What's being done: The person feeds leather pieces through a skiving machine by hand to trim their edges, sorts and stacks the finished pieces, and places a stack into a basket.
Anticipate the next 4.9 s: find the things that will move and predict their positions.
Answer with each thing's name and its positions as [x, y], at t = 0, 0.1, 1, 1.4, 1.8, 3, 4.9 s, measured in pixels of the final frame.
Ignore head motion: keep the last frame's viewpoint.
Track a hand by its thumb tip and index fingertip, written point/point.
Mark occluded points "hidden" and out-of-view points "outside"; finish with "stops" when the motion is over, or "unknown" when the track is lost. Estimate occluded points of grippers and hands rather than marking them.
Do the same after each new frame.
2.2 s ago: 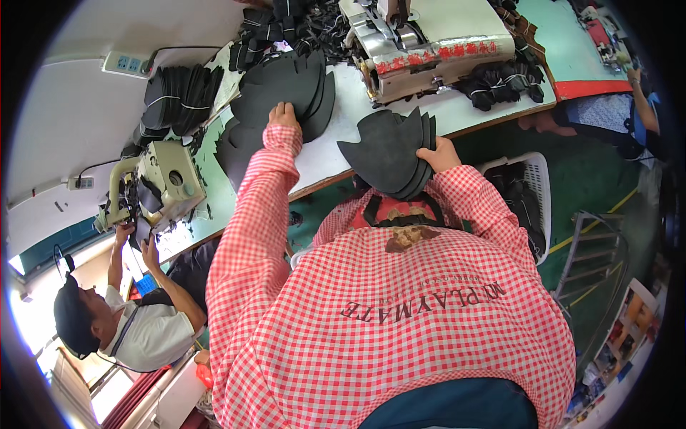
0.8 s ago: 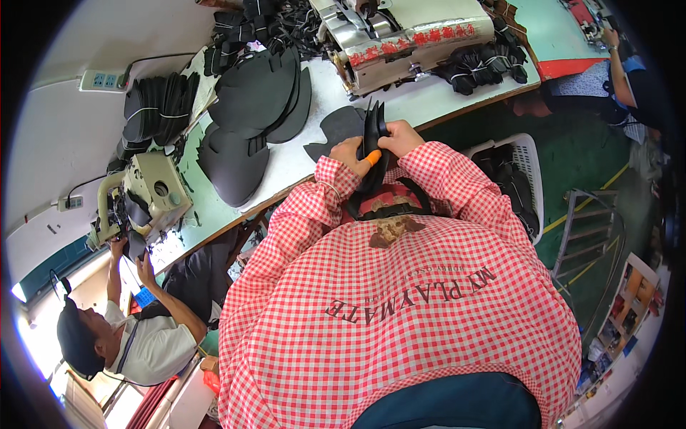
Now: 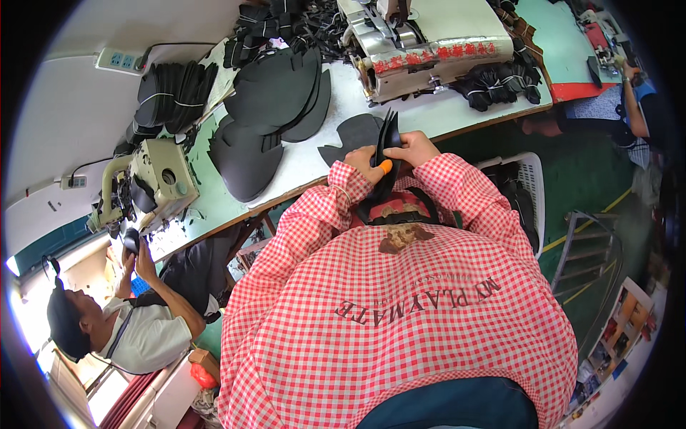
small stack of black leather pieces: [386, 153] [386, 155] [381, 142] [350, 118] [289, 89] hidden hidden
small stack of black leather pieces: hidden hidden [308, 139] [248, 157] [255, 156] hidden hidden
large stack of black leather pieces: [278, 91] [278, 91] [278, 91] [278, 91] [278, 91] [315, 117] [309, 130]
stack of black leather pieces: [245, 158] [245, 158] [245, 158] [245, 158] [230, 161] hidden hidden
left hand: [388, 164]/[379, 155] [387, 164]/[378, 155] [280, 146]/[281, 136] [228, 177]/[225, 175] [239, 168]/[224, 178] [291, 149]/[280, 145] [267, 167]/[249, 161]
right hand: [385, 152]/[386, 149] [387, 154]/[387, 149] [409, 141]/[409, 132] [376, 101]/[364, 94] [331, 79]/[351, 77] [346, 111]/[356, 99] [406, 103]/[407, 107]

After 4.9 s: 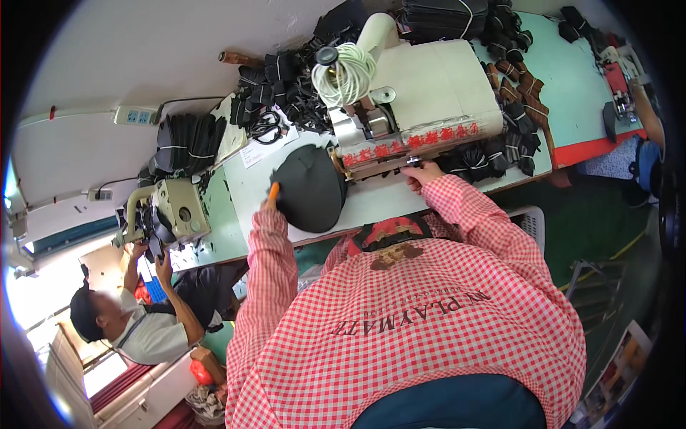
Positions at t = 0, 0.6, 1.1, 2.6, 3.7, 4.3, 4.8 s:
large stack of black leather pieces: [311, 189] [318, 159] stops
black leather piece: hidden [325, 170] [319, 191] [478, 110] hidden hidden hidden
black leather piece: hidden hidden hidden [382, 184] [477, 103] stops
black leather piece: hidden hidden hidden hidden [322, 168] [329, 190] [390, 171]
left hand: [279, 205]/[266, 197] [317, 154]/[310, 132] [339, 181]/[347, 175] [366, 175]/[367, 176] [305, 151]/[300, 132] [322, 179]/[327, 173] [365, 131]/[364, 130]
right hand: [400, 173]/[404, 174] [415, 173]/[419, 175] [405, 193]/[404, 160] [412, 204]/[396, 173] [426, 148]/[431, 116] [349, 117]/[361, 69] [414, 166]/[412, 167]

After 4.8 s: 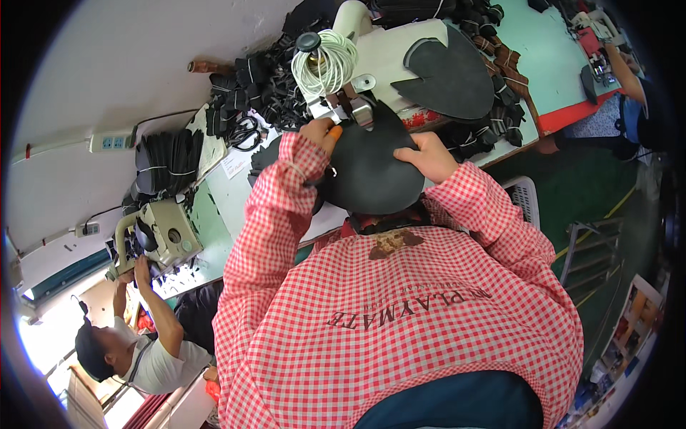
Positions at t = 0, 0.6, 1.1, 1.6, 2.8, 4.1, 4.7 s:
black leather piece: [372, 164] [456, 78] [456, 78] [456, 78] hidden hidden hidden
black leather piece: hidden [297, 176] [373, 163] [400, 137] [455, 84] hidden hidden
black leather piece: hidden hidden hidden hidden [353, 192] [459, 83] [459, 83]
black leather piece: hidden hidden hidden hidden hidden [307, 204] [376, 166]
left hand: [337, 127]/[334, 126] [277, 157]/[264, 135] [334, 145]/[336, 145] [305, 119]/[301, 115] [351, 177]/[356, 166] [326, 194]/[328, 187] [329, 121]/[328, 128]
right hand: [396, 154]/[393, 155] [449, 131]/[449, 104] [391, 152]/[387, 148] [419, 160]/[418, 153] [404, 194]/[383, 159] [396, 187]/[384, 159] [408, 163]/[401, 162]

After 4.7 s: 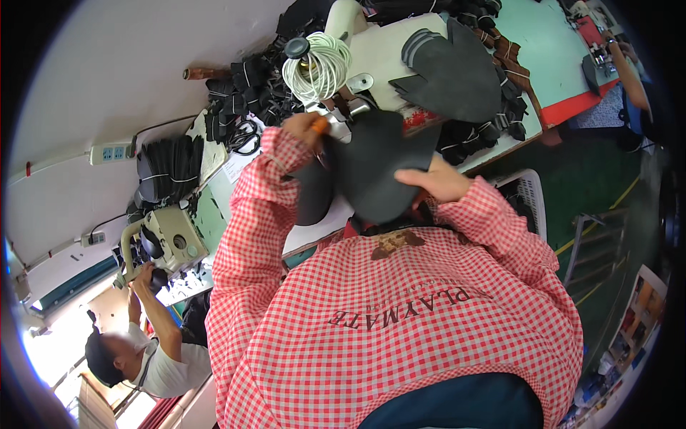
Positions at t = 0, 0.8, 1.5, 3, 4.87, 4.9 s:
black leather piece: [375, 166] [455, 74] hidden hidden hidden hidden
black leather piece: hidden [372, 163] [452, 72] [456, 78] hidden hidden
black leather piece: hidden hidden [299, 183] [373, 168] [460, 77] [460, 77]
left hand: [325, 123]/[325, 130] [334, 148]/[334, 143] [279, 167]/[271, 150] [340, 124]/[337, 123] [336, 128]/[336, 131] [333, 129]/[334, 134]
right hand: [406, 163]/[399, 161] [391, 153]/[387, 152] [478, 107]/[473, 79] [394, 152]/[389, 153] [397, 174]/[387, 163] [397, 180]/[387, 165]

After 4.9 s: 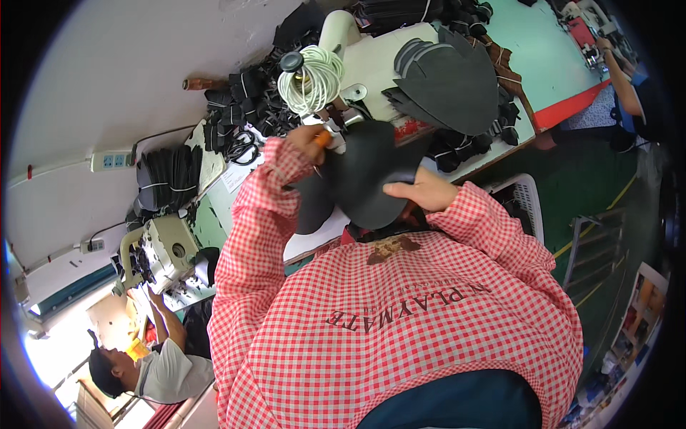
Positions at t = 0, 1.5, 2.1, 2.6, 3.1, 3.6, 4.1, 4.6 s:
black leather piece: hidden [478, 91] [450, 87] [450, 87] [450, 87] hidden hidden hidden
black leather piece: hidden [229, 225] [256, 233] [356, 179] [364, 177] [453, 87] [453, 87] hidden
black leather piece: hidden hidden hidden hidden hidden [299, 192] [364, 171] [414, 106]
left hand: [327, 140]/[328, 145] [276, 173]/[270, 171] [243, 229]/[228, 223] [335, 167]/[334, 156] [336, 133]/[335, 137] [283, 178]/[275, 165] [324, 149]/[324, 149] [290, 155]/[286, 147]
right hand: [390, 188]/[380, 174] [501, 111]/[500, 100] [438, 134]/[434, 115] [383, 185]/[373, 174] [383, 192]/[377, 192] [441, 149]/[435, 117] [380, 163]/[376, 160] [455, 137]/[445, 122]

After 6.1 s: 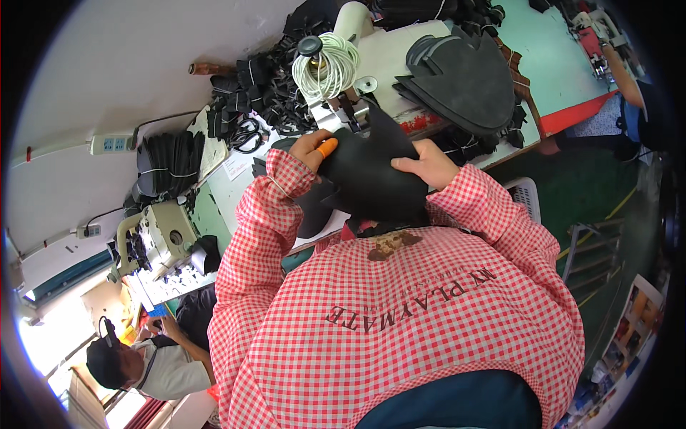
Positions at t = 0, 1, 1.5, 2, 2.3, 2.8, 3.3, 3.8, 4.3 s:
black leather piece: [372, 172] [467, 85] [467, 85] [467, 85] [467, 85] hidden hidden hidden hidden
black leather piece: hidden [306, 190] [372, 162] [375, 167] [484, 47] [467, 87] [467, 87] hidden hidden
black leather piece: hidden hidden hidden hidden [304, 192] [364, 176] [376, 168] [471, 82] [471, 82]
black leather piece: hidden hidden hidden hidden hidden hidden hidden [301, 184] [356, 200]
left hand: [335, 147]/[340, 149] [291, 182]/[285, 162] [345, 153]/[346, 156] [344, 123]/[342, 130] [292, 172]/[287, 159] [343, 170]/[349, 170] [346, 125]/[343, 129] [284, 176]/[273, 162] [348, 183]/[350, 180]
right hand: [395, 169]/[389, 162] [415, 165]/[409, 135] [399, 166]/[390, 160] [396, 178]/[389, 180] [499, 100]/[494, 78] [397, 181]/[383, 159] [391, 171]/[386, 173] [461, 134]/[458, 105] [401, 187]/[382, 158]

